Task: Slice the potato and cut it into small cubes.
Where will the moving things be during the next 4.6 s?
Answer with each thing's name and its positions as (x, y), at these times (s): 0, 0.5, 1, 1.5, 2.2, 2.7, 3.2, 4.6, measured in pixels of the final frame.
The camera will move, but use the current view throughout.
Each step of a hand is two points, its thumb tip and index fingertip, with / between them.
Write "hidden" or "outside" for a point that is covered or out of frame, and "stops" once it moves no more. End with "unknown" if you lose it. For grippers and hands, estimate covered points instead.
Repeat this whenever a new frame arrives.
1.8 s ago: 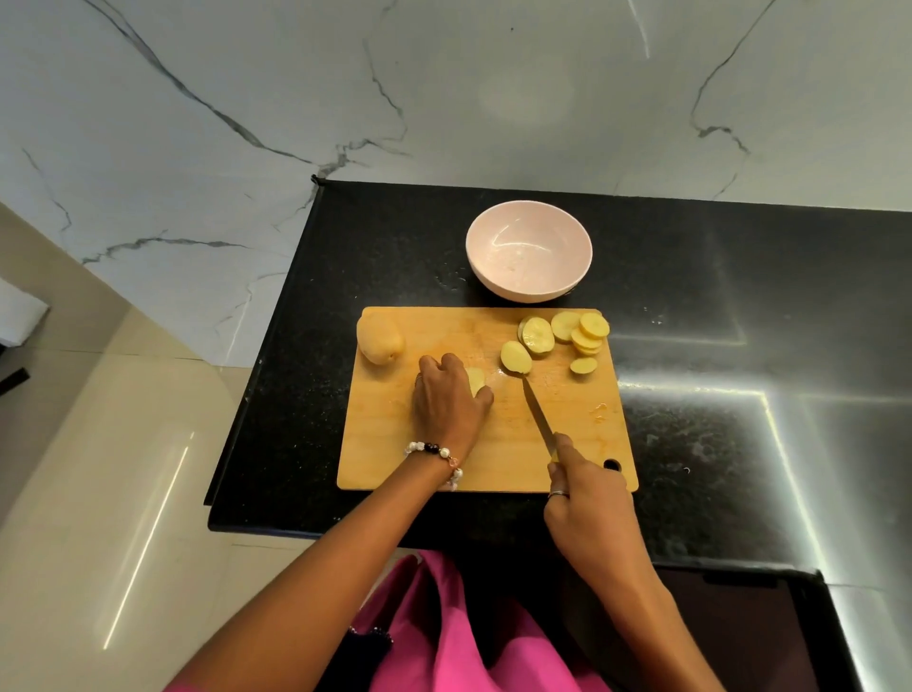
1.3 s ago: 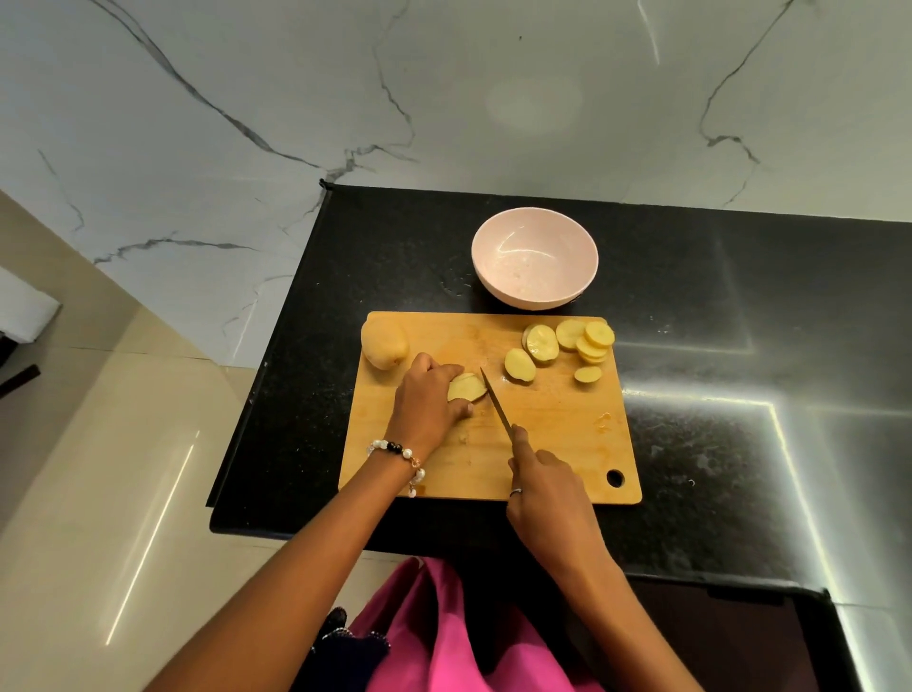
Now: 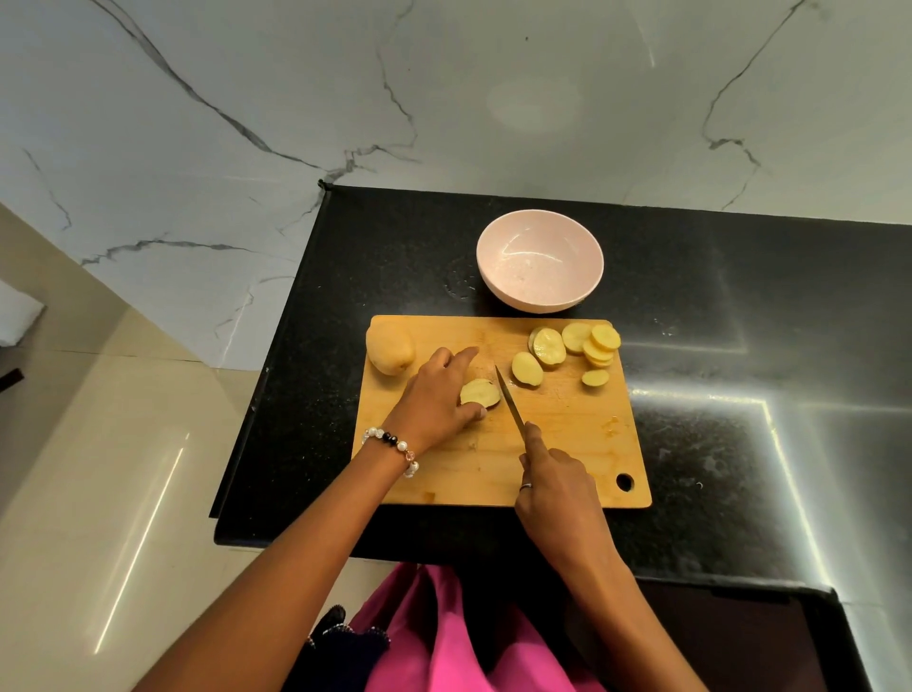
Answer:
yellow-handled knife: (520, 422) (523, 422) (506, 423) (506, 416) (504, 421) (498, 446) (486, 416) (481, 446)
left hand: (486, 405)/(476, 340) (473, 392)/(469, 344) (491, 403)/(480, 360) (492, 400)/(482, 361) (480, 405)/(473, 361) (483, 402)/(474, 367) (475, 401)/(465, 370) (468, 397)/(458, 378)
right hand: (526, 459)/(533, 403) (529, 457)/(534, 401) (514, 459)/(520, 402) (521, 456)/(521, 397) (515, 459)/(520, 400) (508, 504)/(514, 433) (499, 458)/(500, 395) (490, 501)/(495, 431)

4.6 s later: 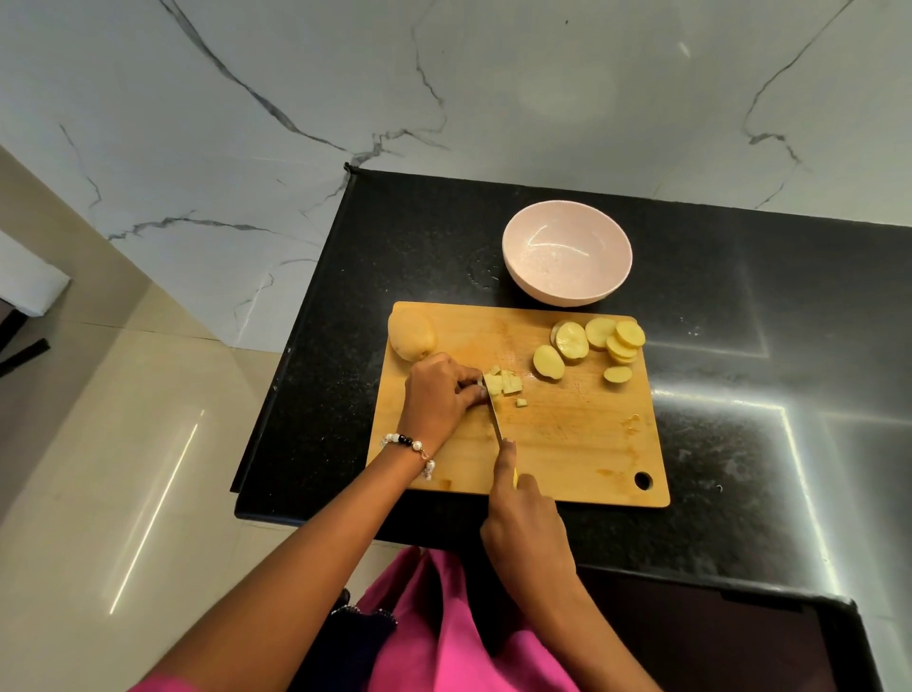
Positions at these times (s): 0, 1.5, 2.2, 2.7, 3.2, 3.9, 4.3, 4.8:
yellow-handled knife: (500, 437) (567, 444) (581, 446) (561, 457) (568, 432) (582, 434) (586, 431) (537, 419)
pale potato slice: (500, 384) (570, 405) (592, 407) stops
potato end piece with skin: (549, 362) (549, 362) (562, 368) (541, 355) (503, 383) stops
left hand: (488, 387)/(478, 368) (485, 374)/(491, 367) (555, 366)/(560, 336) (553, 350)/(544, 347) (507, 371)/(502, 352) (513, 394)/(520, 351) (492, 369)/(510, 332) (509, 393)/(507, 363)
right hand: (507, 492)/(515, 422) (564, 483)/(583, 437) (586, 476)/(596, 437) (566, 490)/(573, 445) (571, 461)/(579, 418) (591, 519)/(585, 454) (595, 486)/(600, 438) (540, 441)/(552, 405)

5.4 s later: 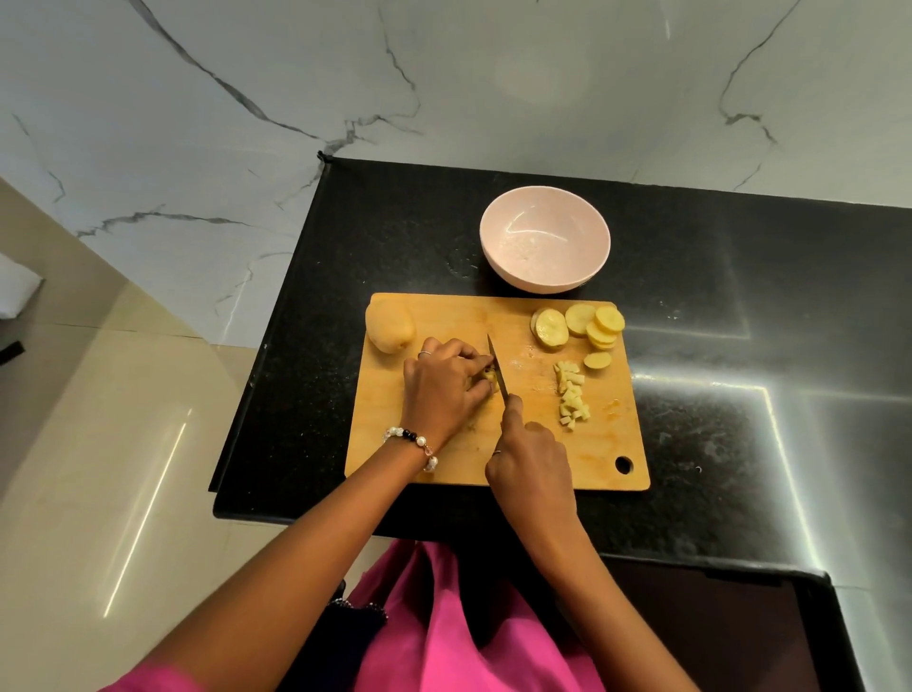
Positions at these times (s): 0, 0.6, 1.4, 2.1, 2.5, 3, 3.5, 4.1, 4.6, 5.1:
yellow-handled knife: (504, 394) (511, 415) (510, 433) (494, 401) (506, 420) (487, 383) (517, 425) (537, 414) (527, 403) (507, 394)
left hand: (492, 375)/(490, 351) (490, 377)/(488, 351) (490, 379)/(483, 353) (486, 376)/(480, 356) (485, 378)/(477, 356) (482, 378)/(474, 362) (481, 372)/(474, 358) (488, 379)/(493, 352) stops
right hand: (516, 434)/(521, 376) (519, 455)/(535, 397) (519, 483)/(532, 417) (498, 453)/(510, 396) (515, 464)/(529, 398) (495, 420)/(508, 369) (524, 466)/(537, 404) (543, 445)/(553, 396) (534, 445)/(544, 389) (520, 434)/(524, 376)

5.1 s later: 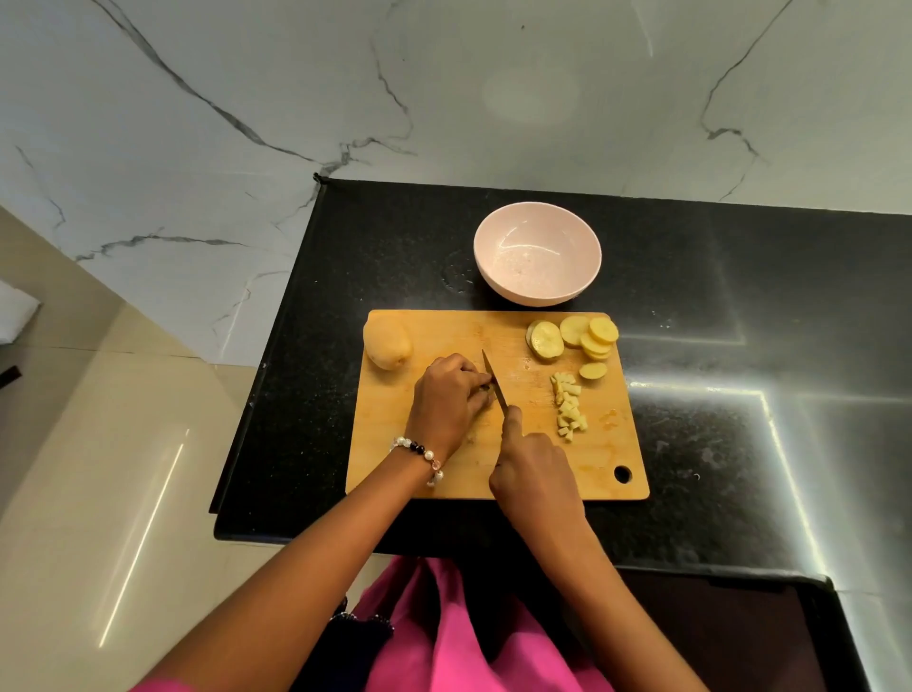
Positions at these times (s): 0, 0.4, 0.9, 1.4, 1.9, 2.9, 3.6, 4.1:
yellow-handled knife: (504, 407) (517, 432) (497, 421) (498, 417) (493, 435) (482, 415) (481, 415) (475, 415)
left hand: (491, 391)/(489, 372) (487, 400)/(482, 372) (486, 392)/(482, 374) (481, 395)/(477, 373) (480, 399)/(476, 381) (472, 394)/(464, 379) stops
right hand: (518, 446)/(520, 388) (524, 477)/(533, 417) (506, 466)/(513, 403) (511, 460)/(514, 395) (501, 483)/(506, 415) (493, 467)/(500, 402) (495, 459)/(499, 395) (485, 460)/(492, 398)

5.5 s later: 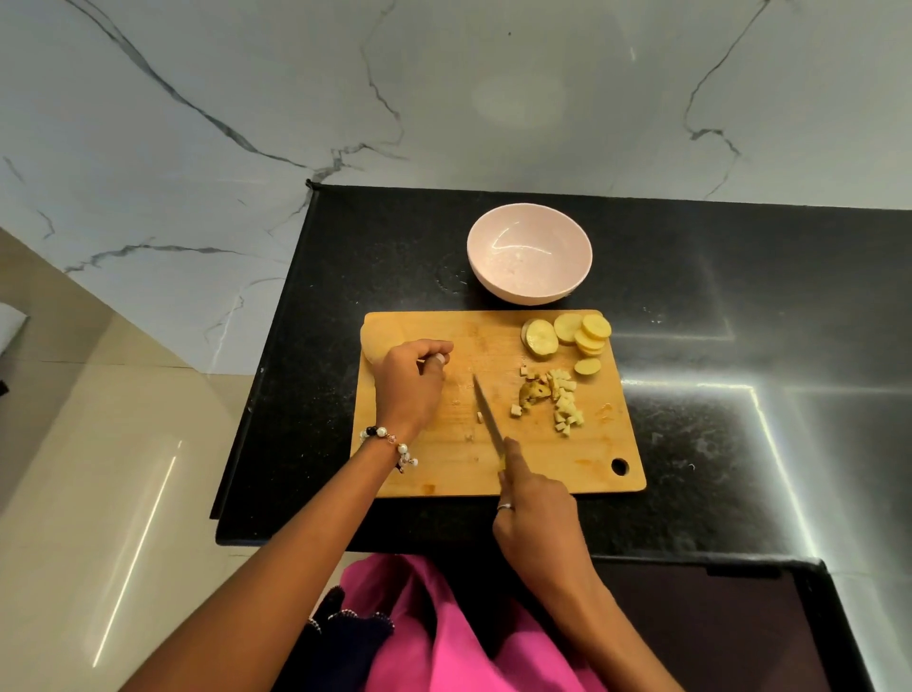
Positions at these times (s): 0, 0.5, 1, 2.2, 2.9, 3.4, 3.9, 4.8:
yellow-handled knife: (496, 435) (546, 425) (579, 434) (510, 414) (506, 437) (501, 408) (506, 452) (500, 447)
stack of round potato slices: (540, 337) (540, 337) (541, 336) (480, 380) stops
left hand: (434, 351)/(445, 338) (496, 344)/(500, 324) (554, 355)/(534, 322) (488, 395)/(473, 351) (489, 395)/(476, 355) (488, 395)/(476, 353) (486, 398)/(474, 355) (477, 396)/(465, 355)
right hand: (508, 472)/(516, 419) (556, 463)/(565, 416) (587, 460)/(588, 425) (517, 445)/(526, 392) (513, 495)/(521, 424) (515, 446)/(516, 387) (521, 502)/(524, 432) (512, 493)/(516, 424)

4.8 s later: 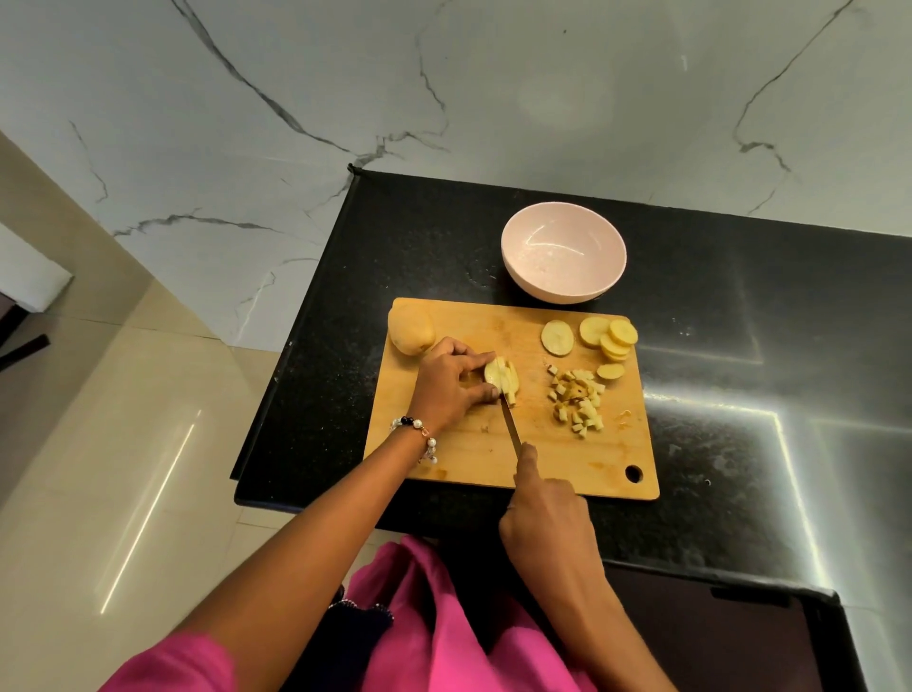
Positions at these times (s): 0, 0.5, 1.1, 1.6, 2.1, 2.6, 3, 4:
yellow-handled knife: (516, 439) (523, 424) (546, 419) (525, 381) (521, 365) (518, 358) (537, 390) (499, 393)
left hand: (496, 389)/(488, 348) (499, 390)/(480, 336) (473, 352)/(500, 315) (478, 352)/(498, 303) (478, 360)/(493, 297) (489, 360)/(493, 297) (504, 402)/(496, 338) (488, 382)/(481, 357)
right hand: (524, 486)/(534, 419) (531, 472)/(538, 406) (552, 451)/(555, 403) (509, 404)/(530, 427) (516, 390)/(527, 412) (513, 380)/(525, 397) (539, 413)/(538, 418) (505, 438)/(515, 377)

